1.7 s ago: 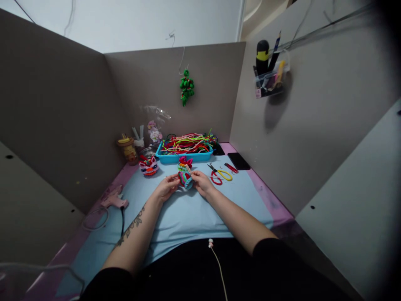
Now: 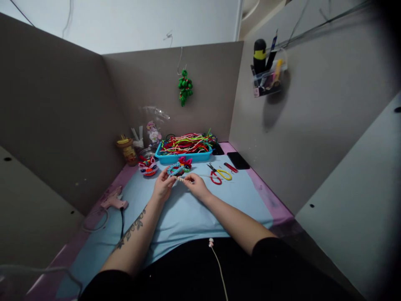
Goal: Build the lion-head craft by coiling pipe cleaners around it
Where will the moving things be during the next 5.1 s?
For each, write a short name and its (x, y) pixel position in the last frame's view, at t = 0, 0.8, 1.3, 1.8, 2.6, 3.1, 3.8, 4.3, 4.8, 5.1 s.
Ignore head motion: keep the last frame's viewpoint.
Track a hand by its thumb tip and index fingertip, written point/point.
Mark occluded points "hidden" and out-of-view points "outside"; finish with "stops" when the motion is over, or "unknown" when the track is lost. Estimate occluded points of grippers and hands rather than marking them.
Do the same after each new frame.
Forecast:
blue and red pipe-cleaner lion-head base: (176, 171) (178, 172) (179, 176) (181, 177) (180, 177) (177, 172) (177, 179) (181, 178) (183, 183) (183, 184)
short white crimped pipe-cleaner strip: (180, 178) (180, 179) (179, 185) (180, 186) (180, 184) (181, 181) (203, 154) (199, 163) stops
left hand: (176, 177)/(170, 167) (172, 180)/(170, 166) (170, 184)/(172, 171) (172, 184)/(174, 169) (172, 184)/(174, 171) (173, 178)/(170, 169) (173, 177)/(171, 175) (176, 176)/(178, 177) (178, 186)/(178, 179) (177, 189)/(179, 178)
right hand: (184, 181)/(185, 181) (190, 175)/(191, 173) (188, 179)/(191, 174) (190, 178)/(193, 176) (190, 177)/(192, 175) (182, 186)/(185, 178) (206, 160)/(201, 160) (204, 158)/(202, 158) (218, 132)/(216, 133) (212, 136)/(212, 134)

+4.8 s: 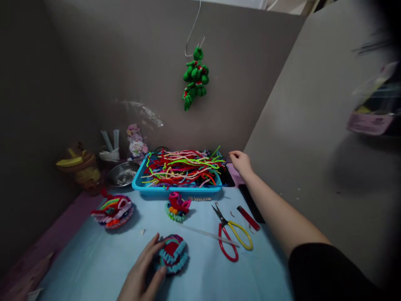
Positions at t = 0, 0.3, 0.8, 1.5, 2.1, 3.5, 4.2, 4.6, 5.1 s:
long light-blue pipe cleaner: hidden hidden (213, 155) (211, 157) (243, 131) (174, 245) (168, 241) (164, 238) (163, 239)
left hand: (162, 270)/(165, 245) (161, 274)/(167, 246) (161, 269)/(167, 246) (161, 274)/(168, 256) (159, 272)/(165, 257) (142, 255)/(145, 256) (113, 257)/(122, 244) (109, 252)/(105, 252) (101, 253)/(93, 256)
right hand: (231, 155)/(228, 154) (219, 155)/(219, 151) (245, 124)/(242, 120) (208, 172)/(205, 170) (250, 122)/(249, 125) (197, 243)/(189, 240) (205, 236)/(198, 234) (208, 235)/(202, 236) (219, 238)/(212, 239)

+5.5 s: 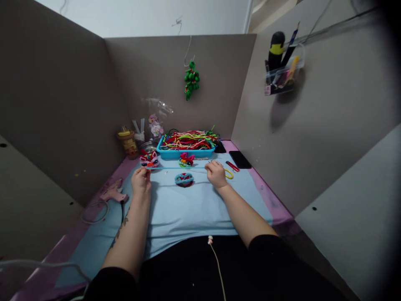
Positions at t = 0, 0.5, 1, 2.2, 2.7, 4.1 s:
long light-blue pipe cleaner: (178, 168) (174, 180) (160, 189) (176, 175) (179, 176) (187, 172)
left hand: (147, 168)/(143, 170) (160, 170)/(149, 163) (180, 178)/(181, 175) (181, 176)/(181, 174) (182, 178)/(182, 175) (189, 176)/(190, 171)
right hand: (209, 168)/(205, 170) (200, 170)/(197, 172) (196, 170)/(193, 169) (188, 177)/(184, 175) (188, 177)/(186, 178) (195, 171)/(192, 170)

